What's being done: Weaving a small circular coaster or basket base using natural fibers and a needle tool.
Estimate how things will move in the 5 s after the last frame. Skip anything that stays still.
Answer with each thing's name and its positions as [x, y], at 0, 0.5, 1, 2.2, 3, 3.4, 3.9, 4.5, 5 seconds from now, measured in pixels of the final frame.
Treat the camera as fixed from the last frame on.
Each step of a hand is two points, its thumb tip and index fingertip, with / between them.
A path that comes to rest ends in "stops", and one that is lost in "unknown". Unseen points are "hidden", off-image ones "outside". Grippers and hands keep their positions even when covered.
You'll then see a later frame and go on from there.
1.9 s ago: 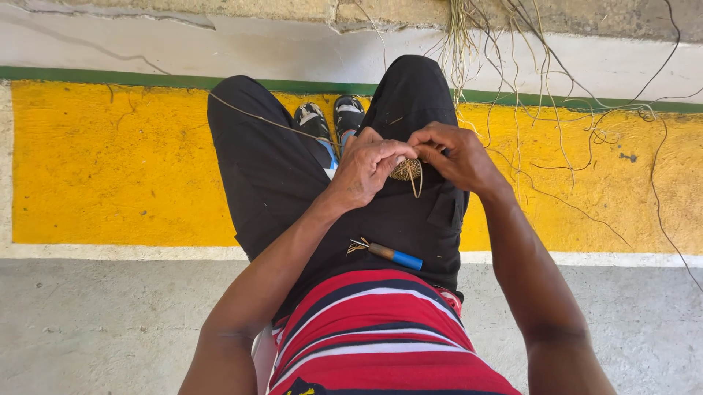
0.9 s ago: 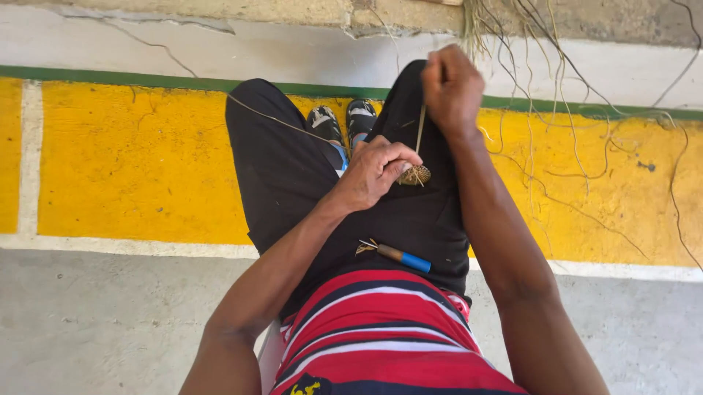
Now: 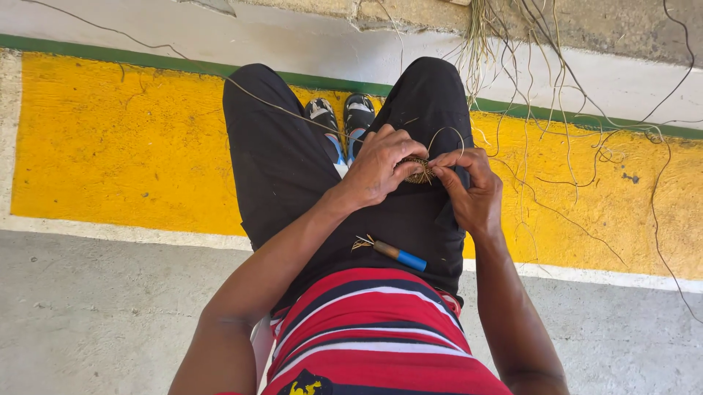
small round woven fiber base: [417, 171] [419, 170] [416, 173] [405, 159] [410, 166] [411, 163] [405, 164] stops
thin natural fiber weaving strand: [446, 128] [449, 127] [445, 176] [411, 123] [417, 171] [411, 134] [427, 112] [426, 137] [420, 172]
left hand: [423, 170]/[425, 154] [421, 171]/[427, 153] [413, 174]/[429, 158] [402, 155]/[406, 147] [400, 165]/[416, 157] [403, 161]/[415, 156] [393, 158]/[403, 149] [391, 161]/[406, 148] [395, 166]/[410, 143]
right hand: [434, 168]/[441, 163] [436, 162]/[441, 159] [430, 184]/[430, 173] [424, 148]/[422, 144] [414, 127]/[411, 126] [415, 43]/[414, 52] [445, 170]/[447, 150] [418, 167]/[422, 163] [422, 168]/[420, 158]

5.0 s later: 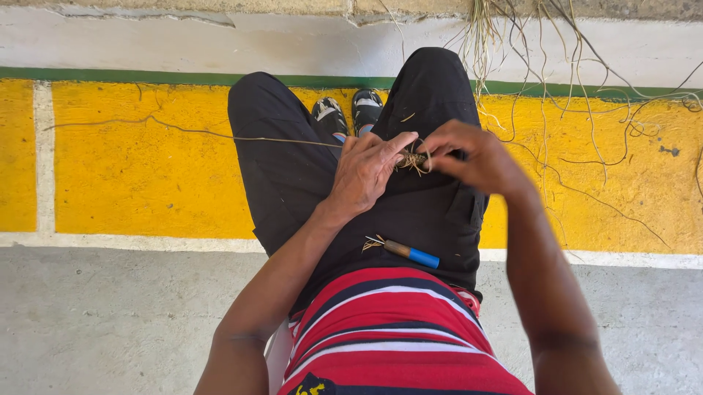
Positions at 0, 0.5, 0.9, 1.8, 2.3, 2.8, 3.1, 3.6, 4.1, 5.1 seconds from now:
thin natural fiber weaving strand: [426, 162] [434, 184] [420, 134] [410, 123] [419, 130] [425, 132] [426, 130] [419, 176] [409, 119] [417, 125]
left hand: [401, 158]/[412, 133] [405, 158]/[402, 147] [403, 152]/[402, 145] [398, 148]/[404, 145] [388, 153]/[404, 143] [388, 155]/[407, 141] [386, 155]/[409, 139] [391, 157]/[409, 144] [395, 160]/[408, 148] [393, 147]/[403, 143]
right hand: [428, 157]/[424, 148] [416, 152]/[412, 147] [420, 125]/[412, 117] [468, 118]/[450, 125] [429, 118]/[421, 119] [420, 167]/[422, 159] [417, 162]/[417, 155] [421, 159]/[419, 150] [417, 116]/[412, 109] [455, 131]/[446, 119]

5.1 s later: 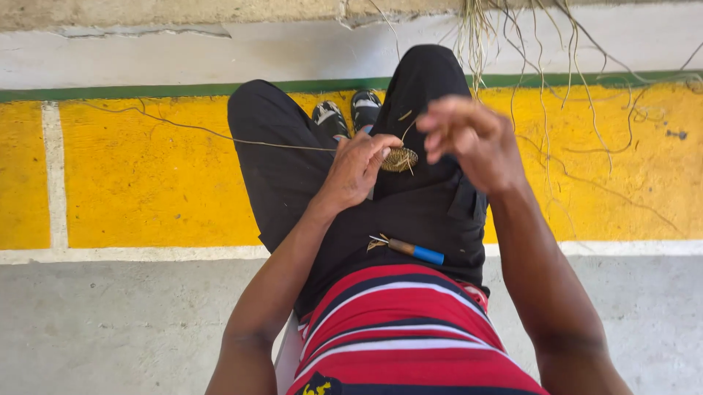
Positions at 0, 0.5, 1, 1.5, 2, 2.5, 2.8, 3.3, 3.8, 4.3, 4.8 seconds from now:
blue-handled craft knife: [415, 250] [415, 250] [415, 250] [432, 217] [426, 189] [424, 189] [424, 187] [426, 192] [427, 192] [428, 192] [431, 187]
thin natural fiber weaving strand: [410, 126] [409, 138] [411, 121] [429, 114] [430, 121] [429, 126] [429, 124] [434, 132] [439, 153] stops
left hand: [388, 149]/[398, 144] [392, 159]/[395, 153] [391, 162]/[387, 152] [402, 157]/[395, 150] [402, 163]/[394, 155] [402, 167]/[394, 161] [402, 168]/[395, 162] [402, 167]/[398, 156] [403, 171]/[403, 160] stops
right hand: [447, 130]/[438, 119] [410, 173]/[412, 165] [416, 207]/[425, 187] [424, 231]/[425, 209] [416, 188]/[414, 163] [414, 191]/[412, 165] [413, 189]/[410, 165] [414, 192]/[409, 165] [417, 192]/[413, 168] stops

